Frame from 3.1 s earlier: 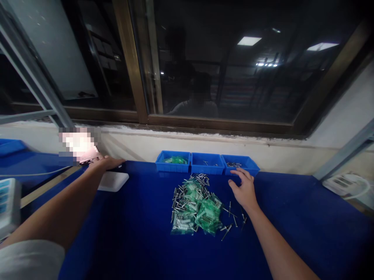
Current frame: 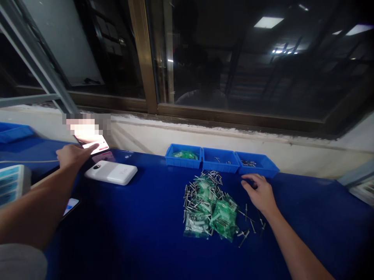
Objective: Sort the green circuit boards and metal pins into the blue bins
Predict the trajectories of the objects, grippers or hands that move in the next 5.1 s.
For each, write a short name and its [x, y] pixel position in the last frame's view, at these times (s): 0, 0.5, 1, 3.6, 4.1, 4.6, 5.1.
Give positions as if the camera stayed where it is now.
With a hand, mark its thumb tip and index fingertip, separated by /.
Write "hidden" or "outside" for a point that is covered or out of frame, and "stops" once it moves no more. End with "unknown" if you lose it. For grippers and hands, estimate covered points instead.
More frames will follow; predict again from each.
right hand: [244, 181]/[242, 178] [243, 181]/[241, 178] [243, 181]/[241, 179] [245, 181]/[242, 179] [231, 186]/[229, 179] [221, 190]/[219, 190] [222, 192]/[223, 193]

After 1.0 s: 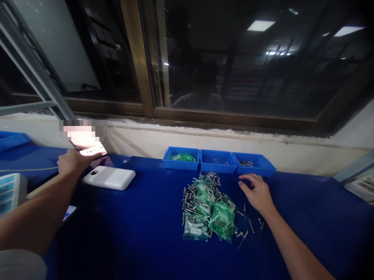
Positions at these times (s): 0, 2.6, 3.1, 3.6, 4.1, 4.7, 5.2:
small green plastic packet: [202, 189] [202, 189] [202, 189] [205, 185] [206, 187] [221, 191] [220, 189]
right hand: [241, 182]/[239, 179] [242, 182]/[240, 179] [229, 187]/[227, 180] [219, 192]/[218, 191] [220, 193]/[222, 194] [229, 185]/[229, 181] [223, 193]/[224, 194]

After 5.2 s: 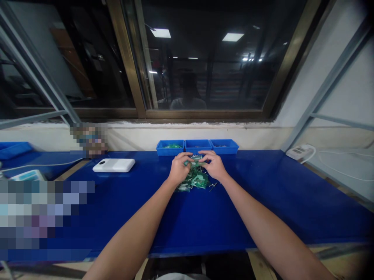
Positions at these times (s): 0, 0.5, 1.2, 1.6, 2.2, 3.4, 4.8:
small green plastic packet: [196, 159] [197, 157] [175, 146] [175, 146] [175, 146] [175, 146] hidden
bright green plastic packet: [200, 180] [200, 180] [200, 180] [200, 180] [198, 175] [196, 164] [175, 145]
left hand: [189, 164]/[194, 162] [195, 161]/[194, 156] [170, 147]/[171, 144] [179, 156]/[175, 149] [191, 167]/[193, 163] [195, 168]/[196, 155] [170, 148]/[170, 144]
right hand: [199, 163]/[199, 163] [199, 160]/[200, 152] [202, 161]/[201, 158] [203, 160]/[202, 162] [197, 183]/[200, 172] [199, 163]/[199, 161] [204, 159]/[204, 157]

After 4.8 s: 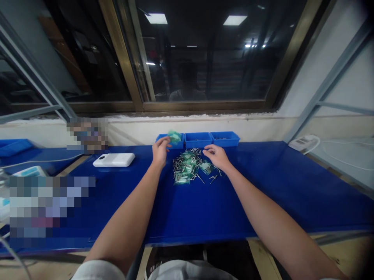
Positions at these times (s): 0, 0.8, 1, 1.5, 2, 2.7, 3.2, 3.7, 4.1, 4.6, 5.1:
small green plastic packet: [187, 159] [187, 159] [190, 160] [192, 160] [195, 154] [196, 155] [196, 153] [191, 151] [174, 140] stops
left hand: [169, 141]/[169, 138] [191, 158]/[192, 154] [193, 161]/[192, 155] [193, 161]/[192, 157] [191, 150]/[193, 150] [191, 155]/[192, 153] [192, 155]/[192, 147] [186, 150]/[187, 147] [172, 141]/[171, 138] unknown
right hand: [204, 152]/[204, 149] [202, 159]/[202, 157] [200, 161]/[201, 158] [197, 162]/[197, 159] [196, 159]/[195, 154] [199, 155]/[196, 150] [199, 155]/[196, 150] [200, 152]/[200, 153] [202, 155]/[201, 157] stops

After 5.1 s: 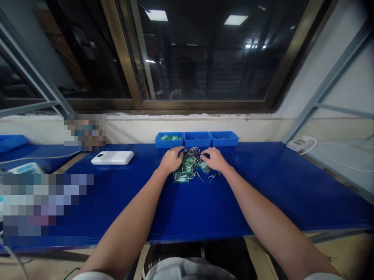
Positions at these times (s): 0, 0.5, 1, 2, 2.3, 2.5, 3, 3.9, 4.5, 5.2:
thin metal pin: hidden hidden hidden [198, 150] [204, 148] [205, 148] [201, 137] hidden hidden hidden
left hand: [183, 153]/[186, 147] [192, 161]/[191, 154] [194, 160]/[195, 154] [189, 150]/[189, 147] [179, 149]/[180, 146] [179, 151]/[178, 148] [181, 153]/[177, 151] [178, 152]/[178, 150] [179, 152]/[181, 150] [197, 158]/[195, 154]
right hand: [201, 156]/[201, 156] [195, 159]/[198, 160] [199, 155]/[199, 159] [201, 151]/[200, 153] [208, 150]/[205, 149] [209, 151]/[206, 149] [205, 150]/[203, 136] [212, 154]/[211, 153] [214, 153]/[207, 149] [199, 151]/[200, 152]

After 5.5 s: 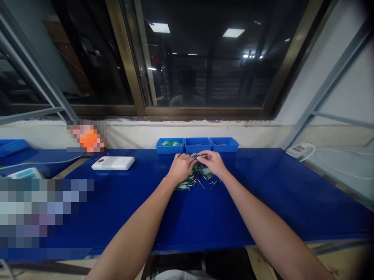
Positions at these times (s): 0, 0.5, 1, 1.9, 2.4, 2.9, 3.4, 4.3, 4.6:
thin metal pin: [196, 156] [198, 158] [205, 142] hidden hidden hidden hidden hidden hidden
thin metal pin: hidden hidden hidden hidden [182, 161] [193, 156] [198, 157] hidden hidden
left hand: [196, 162]/[195, 164] [199, 164]/[197, 162] [180, 157]/[180, 153] [181, 160]/[180, 160] [182, 162]/[182, 162] [191, 155]/[188, 155] [194, 159]/[193, 161] [180, 157]/[178, 150] [186, 161]/[182, 155]
right hand: [198, 159]/[197, 158] [201, 159]/[199, 159] [209, 148]/[204, 138] [208, 161]/[206, 162] [208, 160]/[207, 162] [198, 163]/[195, 158] [205, 158]/[201, 157] [220, 153]/[221, 143] [213, 165]/[211, 163]

